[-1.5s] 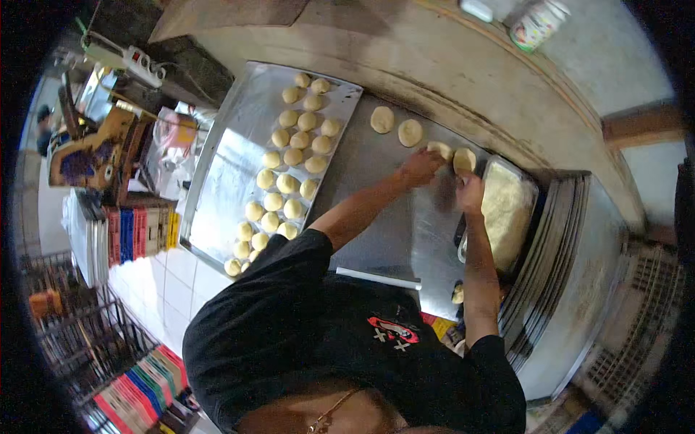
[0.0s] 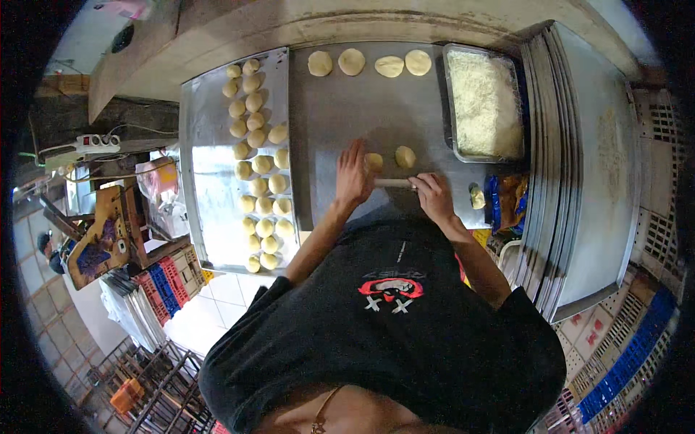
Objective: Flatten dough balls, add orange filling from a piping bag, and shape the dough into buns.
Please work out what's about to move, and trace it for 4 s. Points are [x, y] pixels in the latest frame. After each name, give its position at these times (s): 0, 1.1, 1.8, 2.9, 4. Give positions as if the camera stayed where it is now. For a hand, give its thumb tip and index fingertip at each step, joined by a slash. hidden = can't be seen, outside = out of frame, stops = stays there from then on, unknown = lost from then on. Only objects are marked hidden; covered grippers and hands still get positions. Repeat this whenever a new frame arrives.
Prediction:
white rolling pin: [391, 183] [389, 181] [395, 212] [391, 194] [385, 181]
dough piece: [372, 162] [370, 158] [309, 95] stops
dough piece: [405, 157] [405, 157] [358, 95] [351, 93] [351, 93]
dough piece: [282, 158] [282, 158] [282, 158] [363, 166] [386, 93]
left hand: [372, 168]/[363, 142] [365, 197]/[358, 175] [322, 116]/[316, 105] [386, 167]/[378, 143] [362, 206]/[356, 180]
right hand: [418, 189]/[413, 179] [414, 190]/[417, 172] [372, 109]/[367, 104] [421, 198]/[417, 187] [407, 196]/[412, 175]

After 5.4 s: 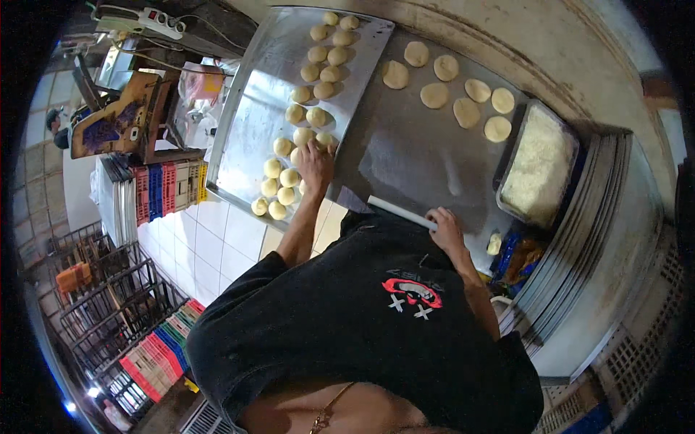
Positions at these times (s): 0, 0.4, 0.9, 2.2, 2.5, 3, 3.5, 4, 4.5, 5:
white rolling pin: [403, 214] [451, 199] [432, 205] [445, 152] [432, 134] [423, 165] [498, 131] [436, 84] [412, 111] [412, 130]
dough piece: [304, 137] [384, 150] [410, 179] [409, 178] [397, 152] [392, 106] stops
dough piece: [325, 142] [397, 145] [440, 190] [438, 183] [436, 174] [432, 126] stops
left hand: [329, 146]/[314, 138] [393, 163]/[391, 145] [410, 193]/[405, 163] [408, 172]/[409, 162] [399, 158]/[398, 145] [392, 186]/[394, 155] [391, 183]/[394, 153] [394, 185]/[394, 154] [398, 184]/[399, 153] [388, 169]/[390, 146]
right hand: [431, 229]/[429, 218] [460, 228]/[468, 220] [454, 217]/[458, 207] [450, 179]/[458, 173] [439, 167]/[447, 167] [434, 188]/[441, 173] [480, 156]/[499, 146] [425, 114]/[441, 97] [424, 144]/[428, 121] [431, 161]/[430, 139]

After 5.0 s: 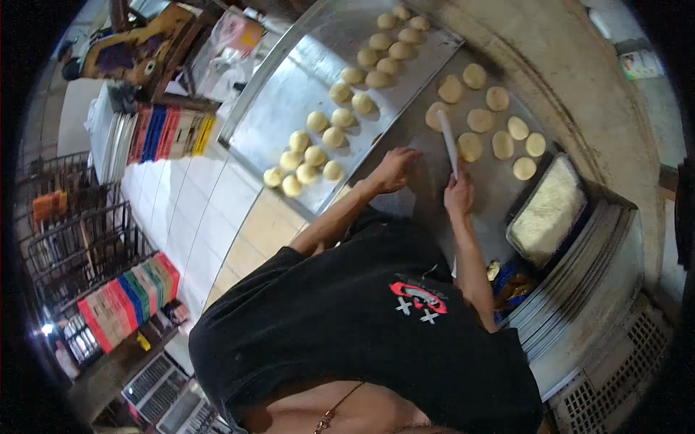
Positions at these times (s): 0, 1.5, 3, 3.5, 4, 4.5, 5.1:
white rolling pin: [450, 144] [466, 206] [459, 169] [482, 162] [469, 188] [500, 219] [447, 204]
dough piece: [410, 36] [427, 190] [428, 186] [411, 139] stops
dough piece: [419, 24] [419, 24] [455, 201] [485, 182] [484, 174] stops
dough piece: [401, 51] [401, 51] [401, 51] [401, 51] [385, 62] [427, 202] [439, 200]
dough piece: hidden [404, 52] [404, 52] [404, 52] [394, 50] [453, 222] [459, 214]
left hand: [416, 175]/[423, 153] [444, 207]/[452, 174] [420, 175]/[424, 162] [407, 160]/[419, 145] [401, 57]/[388, 42] [440, 230]/[458, 210] [444, 178]/[444, 152]
right hand: [454, 177]/[459, 157] [469, 233]/[480, 228] [467, 201]/[472, 197] [480, 196]/[484, 189] [467, 218]/[475, 209] [479, 240]/[485, 240] [467, 202]/[490, 193]

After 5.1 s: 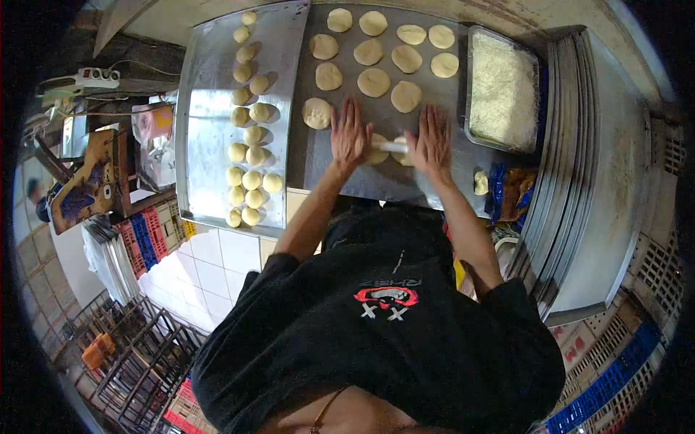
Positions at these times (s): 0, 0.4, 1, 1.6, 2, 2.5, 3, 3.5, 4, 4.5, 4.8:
white rolling pin: [391, 146] [392, 153] [388, 127] [421, 98] [437, 119] [443, 139] [398, 156] [393, 165] [390, 136] [401, 132] [381, 133]
dough piece: [375, 150] [375, 150] [375, 154] [349, 109] stops
dough piece: [404, 151] [404, 151] [404, 157] [436, 100] stops
dough piece: [260, 112] [260, 112] [260, 112] [260, 112] [262, 111] [373, 160] [375, 154] [375, 154] [375, 154] [373, 156] [374, 164]
dough piece: [258, 85] [258, 85] [258, 85] [258, 85] [265, 86] [412, 161] [407, 152] [407, 152] [407, 152] [409, 153] [404, 160]
left hand: [372, 126]/[357, 103] [374, 143]/[360, 118] [368, 149]/[370, 135] [338, 119]/[331, 103] [279, 86]/[263, 81] [412, 168]/[408, 138] [375, 146]/[362, 122] [377, 173]/[361, 148] [373, 126]/[354, 101] [360, 151]/[358, 134] [367, 165]/[366, 158]
right hand: [409, 132]/[426, 110] [405, 145]/[421, 121] [414, 147]/[416, 142] [437, 125]/[441, 113] [436, 147]/[438, 138] [444, 166]/[452, 158] [409, 149]/[423, 125] [402, 174]/[420, 146] [400, 121]/[420, 93] [427, 153]/[425, 141] [401, 157]/[408, 150]

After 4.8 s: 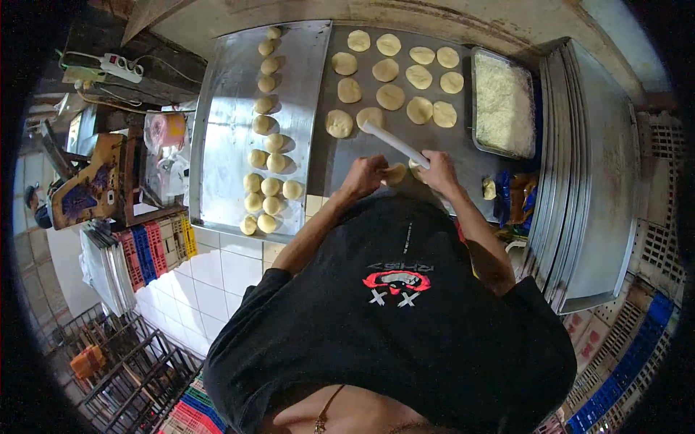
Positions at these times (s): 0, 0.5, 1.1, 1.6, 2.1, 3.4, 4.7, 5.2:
white rolling pin: [396, 144] [370, 156] [382, 63] [403, 116] [395, 144] [457, 61] [450, 131] [448, 130]
dough piece: [392, 173] [336, 164] stops
dough piece: [419, 169] [371, 155] stops
left hand: [385, 174]/[383, 167] [342, 190]/[344, 175] [325, 182]/[325, 170] [337, 179]/[338, 168] [338, 188]/[341, 177] [323, 195]/[321, 199] [289, 146]/[271, 141] [282, 220]/[258, 210]
right hand: [416, 167]/[422, 161] [380, 177]/[387, 169] [391, 93]/[395, 79] [410, 140]/[416, 128] [411, 174]/[415, 159] [451, 96]/[461, 90] [452, 158]/[458, 161] [451, 158]/[456, 161]

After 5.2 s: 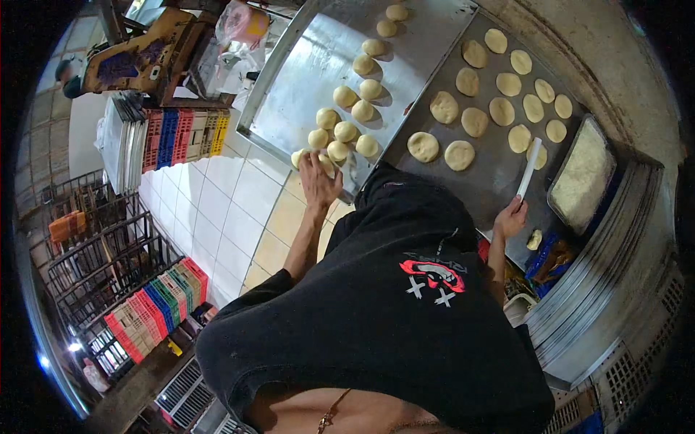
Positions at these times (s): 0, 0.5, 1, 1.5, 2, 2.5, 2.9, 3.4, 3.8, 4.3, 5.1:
dough piece: [300, 158] [302, 155] [264, 114] [268, 116] stops
dough piece: [324, 165] [323, 163] [282, 117] stops
dough piece: [367, 145] [367, 145] [367, 145] [366, 148] [291, 144] [277, 146] [277, 146] [277, 146] [281, 146] [300, 155] [306, 163]
left hand: [339, 170]/[320, 149] [329, 172]/[324, 158] [285, 126]/[277, 103] [362, 158]/[372, 148] [308, 133]/[287, 111] [372, 81]/[354, 57] [399, 47]/[385, 24] [410, 26]/[396, 7] [301, 143]/[281, 135] [307, 164]/[294, 151] [287, 109]/[278, 103]

